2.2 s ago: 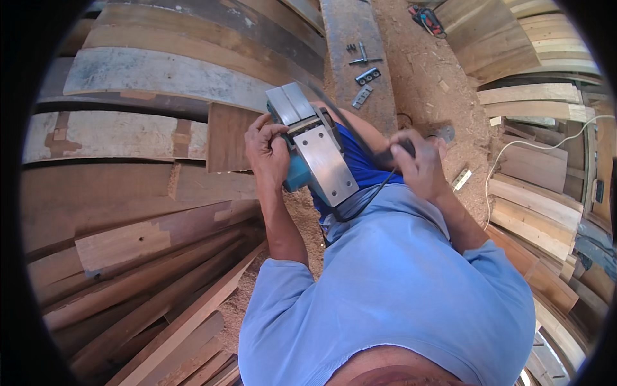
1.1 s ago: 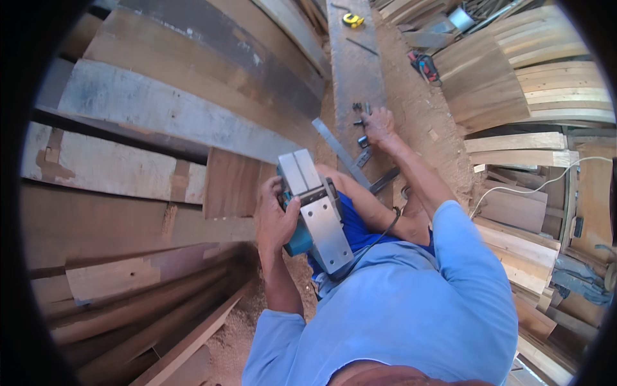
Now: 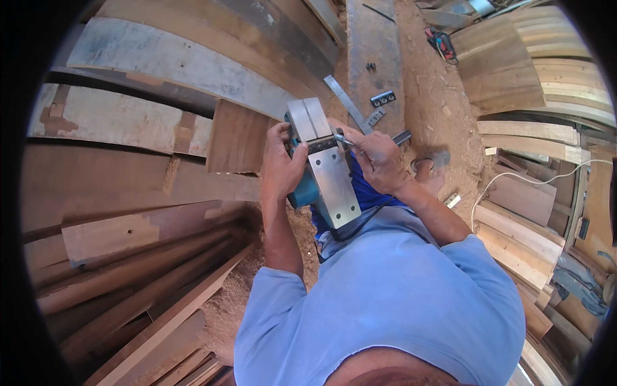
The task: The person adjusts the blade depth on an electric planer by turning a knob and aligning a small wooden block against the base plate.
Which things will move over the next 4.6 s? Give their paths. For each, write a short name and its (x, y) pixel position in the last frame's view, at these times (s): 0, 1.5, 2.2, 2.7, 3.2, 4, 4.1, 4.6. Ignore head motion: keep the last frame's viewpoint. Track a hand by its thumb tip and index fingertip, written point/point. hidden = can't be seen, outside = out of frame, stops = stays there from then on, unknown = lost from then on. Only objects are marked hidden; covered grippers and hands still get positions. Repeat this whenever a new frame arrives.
small metal T-handle wrench: (346, 141) (336, 145) (331, 147) (342, 145) (344, 151) (340, 147) (338, 147) (337, 153)
left hand: (302, 145)/(284, 127) (309, 147)/(289, 126) (312, 142)/(296, 122) (313, 143)/(296, 122) (314, 143)/(298, 122) (318, 143)/(302, 120) stops
right hand: (355, 149)/(344, 132) (332, 148)/(325, 139) (350, 154)/(342, 150) (349, 143)/(346, 138) (345, 148)/(345, 140) (352, 151)/(340, 145) (345, 149)/(337, 142) (348, 159)/(335, 148)

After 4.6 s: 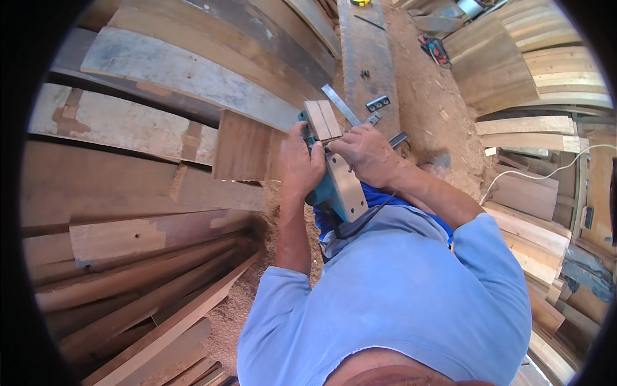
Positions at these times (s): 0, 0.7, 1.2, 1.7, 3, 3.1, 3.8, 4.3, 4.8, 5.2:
small metal T-handle wrench: (335, 148) (337, 143) (339, 144) (343, 148) (345, 147) (348, 147) (339, 148) (342, 152) (345, 157) (340, 148)
left hand: (316, 144)/(303, 123) (326, 148)/(307, 124) (319, 145)/(302, 123) (321, 146)/(304, 124) (322, 151)/(304, 126) (323, 152)/(305, 127) (316, 146)/(303, 122) (322, 147)/(308, 123) (328, 150)/(310, 125) (320, 147)/(302, 124)
right hand: (346, 157)/(333, 148) (333, 149)/(336, 148) (355, 156)/(344, 148) (338, 144)/(339, 141) (340, 144)/(345, 144) (342, 145)/(347, 146) (355, 157)/(347, 148) (346, 161)/(342, 151) (338, 147)/(343, 146) (353, 160)/(345, 147)

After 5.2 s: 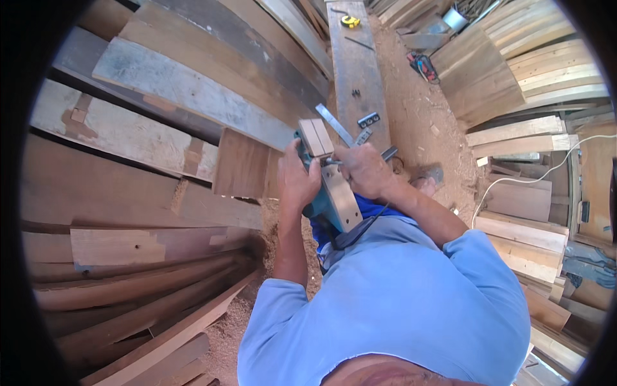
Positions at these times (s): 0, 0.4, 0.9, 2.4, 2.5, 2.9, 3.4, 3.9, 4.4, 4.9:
small metal T-handle wrench: (334, 162) (329, 160) (340, 170) (349, 169) (348, 169) (341, 164) (335, 163) (329, 162) (322, 161) (331, 162)
left hand: (315, 161)/(297, 140) (317, 162)/(299, 141) (322, 166)/(301, 142) (324, 171)/(304, 143) (325, 171)/(304, 143) (320, 166)/(298, 141) (310, 160)/(291, 139) (311, 158)/(292, 137) (307, 161)/(290, 141) (318, 163)/(299, 138)
right hand: (345, 172)/(338, 161) (343, 169)/(336, 164) (334, 158)/(338, 156) (343, 165)/(337, 146) (343, 165)/(337, 146) (341, 162)/(334, 143) (339, 165)/(337, 153) (339, 164)/(331, 161) (332, 170)/(328, 164) (328, 160)/(333, 156)

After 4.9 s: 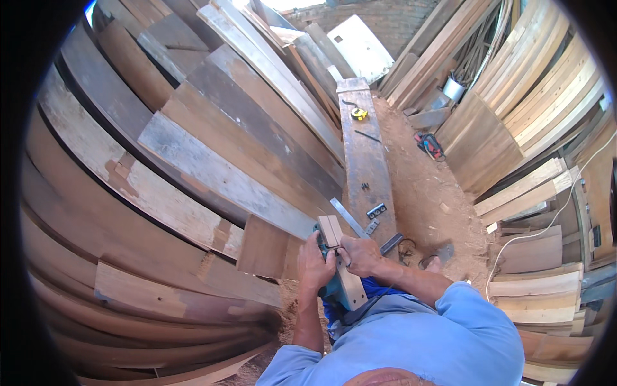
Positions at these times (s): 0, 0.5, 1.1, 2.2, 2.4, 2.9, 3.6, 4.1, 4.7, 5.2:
small metal T-handle wrench: (342, 252) (354, 255) (344, 255) (355, 259) (349, 261) (343, 253) (357, 259) (355, 251) (358, 257) (358, 260)
right hand: (340, 250)/(344, 247) (348, 250)/(351, 248) (353, 259)/(346, 255) (344, 248)/(347, 248) (342, 252)/(343, 248) (350, 256)/(346, 251) (349, 248)/(343, 235) (359, 253)/(345, 239) (349, 248)/(342, 236) (350, 248)/(343, 231)

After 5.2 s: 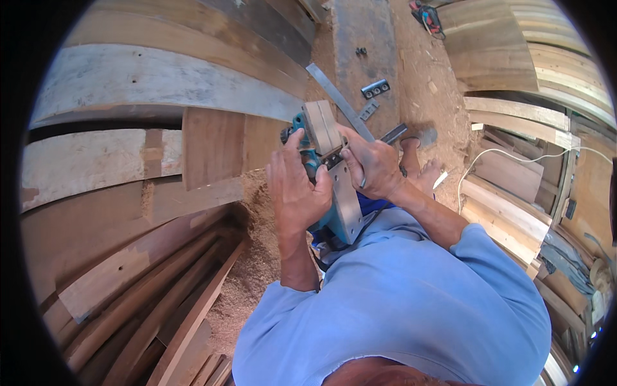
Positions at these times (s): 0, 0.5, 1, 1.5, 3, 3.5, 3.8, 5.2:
small metal T-handle wrench: (360, 171) (358, 175) (352, 171) (344, 161) (357, 171) (351, 163) (336, 156) (353, 161)
left hand: (320, 170)/(298, 130) (315, 161)/(290, 129) (313, 160)/(293, 129) (305, 157)/(288, 128) (330, 162)/(303, 126) (315, 160)/(287, 127) (314, 158)/(288, 125) (318, 161)/(291, 127)
right hand: (347, 150)/(336, 124) (353, 164)/(339, 142) (339, 159)/(345, 154) (349, 167)/(344, 156) (339, 154)/(339, 149) (353, 165)/(345, 154) (351, 164)/(345, 159) (356, 165)/(350, 153)

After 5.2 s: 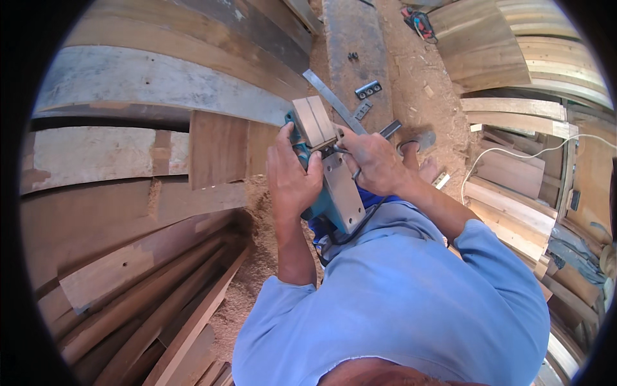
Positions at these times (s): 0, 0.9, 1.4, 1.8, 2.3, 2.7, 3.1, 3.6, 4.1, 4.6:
small metal T-handle wrench: (348, 155) (357, 165) (353, 153) (350, 170) (349, 178) (339, 166) (336, 166) (335, 155) (342, 159) (337, 155)
right hand: (351, 159)/(345, 148) (341, 148)/(331, 123) (349, 153)/(340, 137) (343, 158)/(340, 149) (343, 166)/(335, 157) (324, 157)/(332, 149) (324, 154)/(327, 144) (347, 158)/(341, 152) (330, 145)/(327, 137) (336, 155)/(334, 143)

